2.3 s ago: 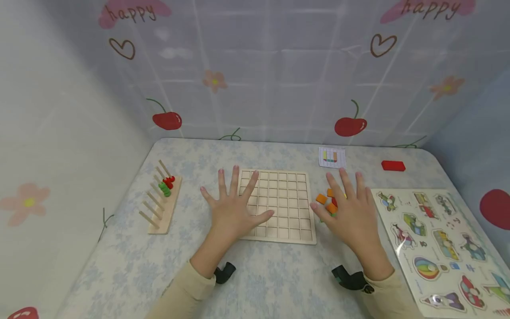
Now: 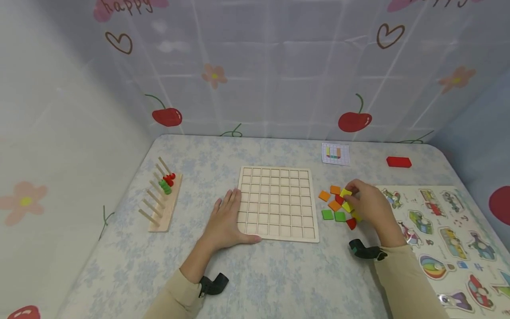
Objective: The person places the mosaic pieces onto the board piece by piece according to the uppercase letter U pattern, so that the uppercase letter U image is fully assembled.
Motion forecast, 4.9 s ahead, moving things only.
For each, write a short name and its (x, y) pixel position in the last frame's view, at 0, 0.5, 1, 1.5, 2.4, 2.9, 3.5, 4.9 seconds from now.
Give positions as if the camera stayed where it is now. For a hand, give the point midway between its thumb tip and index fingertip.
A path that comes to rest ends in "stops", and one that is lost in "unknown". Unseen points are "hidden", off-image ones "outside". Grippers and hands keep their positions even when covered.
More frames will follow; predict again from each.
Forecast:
yellow square tile: (345, 192) (337, 187) (310, 180) (280, 178) (255, 179) stops
right hand: (347, 195) (340, 187) (313, 179) (281, 176) (257, 179) (271, 179) (329, 189) (348, 205)

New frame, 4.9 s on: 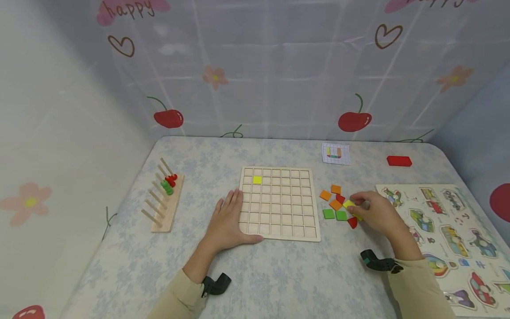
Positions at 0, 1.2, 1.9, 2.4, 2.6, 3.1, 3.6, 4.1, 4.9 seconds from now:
yellow square tile: (348, 205) (313, 189) (263, 187) (256, 188) stops
right hand: (349, 204) (315, 189) (264, 186) (257, 187) (258, 191) (283, 190) (328, 202) (355, 204) (360, 210)

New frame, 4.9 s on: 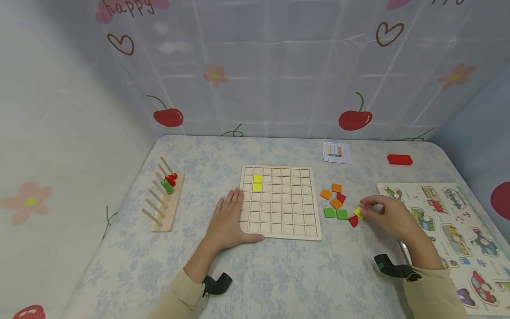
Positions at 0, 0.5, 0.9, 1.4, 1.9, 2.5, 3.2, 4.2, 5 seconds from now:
yellow square tile: (359, 213) (359, 211) (359, 212) (340, 203) (287, 196) (256, 194) stops
right hand: (361, 209) (361, 213) (360, 214) (343, 203) (289, 195) (257, 193) (261, 198) (339, 192) (344, 195)

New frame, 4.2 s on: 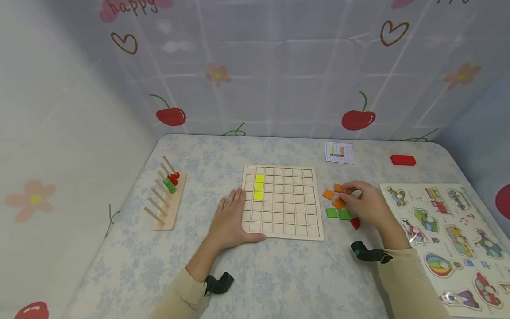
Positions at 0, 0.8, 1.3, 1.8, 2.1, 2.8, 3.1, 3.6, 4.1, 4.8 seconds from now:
red quarter-circle tile: (343, 197) (343, 197) (343, 197) (341, 194) (317, 190) (269, 200) (259, 203) stops
right hand: (341, 192) (346, 196) (344, 199) (341, 196) (319, 193) (271, 202) (260, 205) (257, 205) (259, 208) (289, 204)

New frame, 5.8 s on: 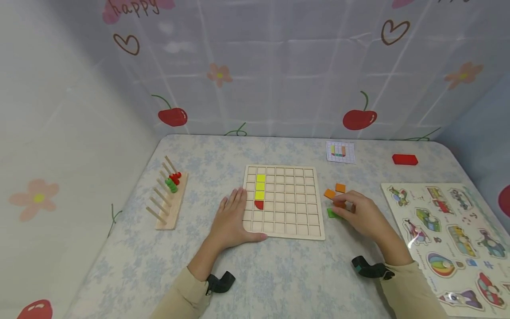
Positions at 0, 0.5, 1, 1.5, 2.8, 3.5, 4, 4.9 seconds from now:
green square tile: (331, 213) (332, 211) (334, 210) (310, 202) (268, 205) stops
right hand: (334, 207) (334, 210) (335, 211) (311, 203) (270, 208) (301, 204) (333, 206) (349, 211)

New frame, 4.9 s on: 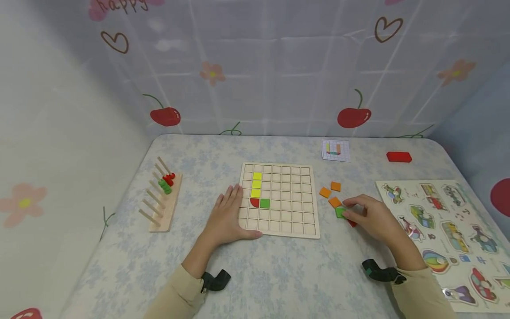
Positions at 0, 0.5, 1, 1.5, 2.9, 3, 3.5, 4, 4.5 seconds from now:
green square tile: (340, 212) (340, 212) (340, 212) (308, 203) (275, 204) stops
right hand: (345, 209) (342, 212) (343, 213) (310, 203) (280, 209) (285, 207) (324, 209) (348, 214) (350, 218)

